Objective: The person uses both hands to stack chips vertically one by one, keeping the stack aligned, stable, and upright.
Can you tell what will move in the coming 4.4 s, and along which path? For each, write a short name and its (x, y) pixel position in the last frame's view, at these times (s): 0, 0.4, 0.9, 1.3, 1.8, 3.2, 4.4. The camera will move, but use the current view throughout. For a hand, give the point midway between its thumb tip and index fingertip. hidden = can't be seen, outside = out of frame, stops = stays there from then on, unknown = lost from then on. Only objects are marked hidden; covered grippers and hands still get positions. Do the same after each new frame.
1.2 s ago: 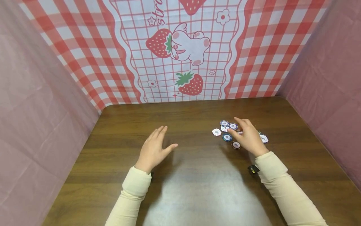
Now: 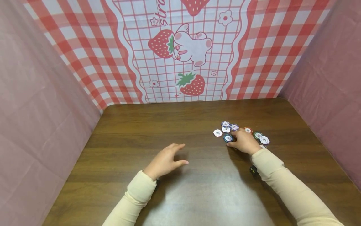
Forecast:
blue poker chip: (228, 138) (228, 138) (228, 138) (227, 139) (226, 140) (205, 150) (199, 158)
left hand: (190, 152) (191, 156) (193, 161) (195, 161) (196, 161) (198, 156) (200, 159)
right hand: (231, 141) (231, 142) (231, 142) (232, 142) (231, 142) (209, 151) (203, 158)

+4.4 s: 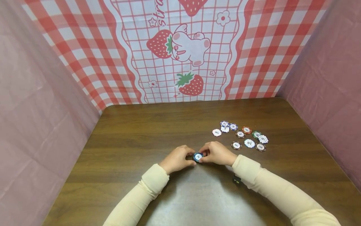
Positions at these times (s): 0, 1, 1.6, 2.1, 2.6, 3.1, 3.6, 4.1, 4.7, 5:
right hand: (203, 158) (203, 159) (207, 151) (218, 145) (228, 142) (234, 141) (237, 141) (238, 145) (237, 149) (237, 149)

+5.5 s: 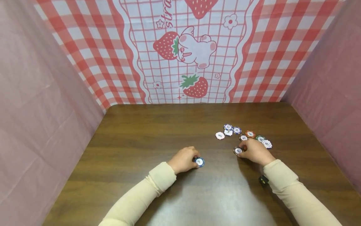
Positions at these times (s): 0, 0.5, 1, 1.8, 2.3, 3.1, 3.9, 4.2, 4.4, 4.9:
black poker chip: (238, 151) (238, 150) (232, 144) (217, 145) (209, 149) (204, 155) (201, 157) stops
right hand: (240, 153) (241, 152) (236, 146) (221, 145) (213, 150) (208, 156) (205, 158) stops

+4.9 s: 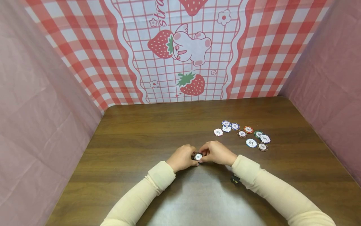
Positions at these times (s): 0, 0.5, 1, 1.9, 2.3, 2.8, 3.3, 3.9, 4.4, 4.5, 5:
right hand: (202, 158) (202, 159) (202, 158) (213, 133) (220, 130) (222, 129) (222, 132) stops

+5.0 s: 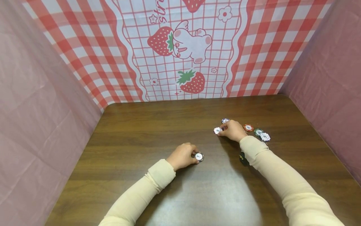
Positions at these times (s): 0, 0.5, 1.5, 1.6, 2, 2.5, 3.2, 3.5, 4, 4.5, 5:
white poker chip with pink edge: (218, 131) (218, 130) (217, 124) (217, 124) (214, 127) (209, 136) (204, 146) (203, 149) (201, 152) (199, 153) (198, 154)
right hand: (222, 131) (222, 131) (221, 125) (221, 125) (218, 128) (214, 137) (209, 147) (208, 150) (205, 152) (203, 154) (202, 155)

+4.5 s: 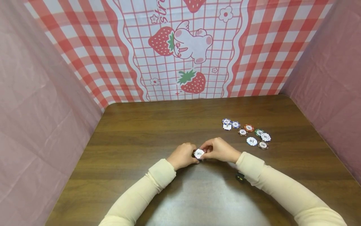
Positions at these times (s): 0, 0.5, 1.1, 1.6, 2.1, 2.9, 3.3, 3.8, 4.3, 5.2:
right hand: (203, 155) (203, 155) (203, 155) (204, 156) (204, 156) (214, 141) (225, 136) (244, 130) (257, 132) (255, 136)

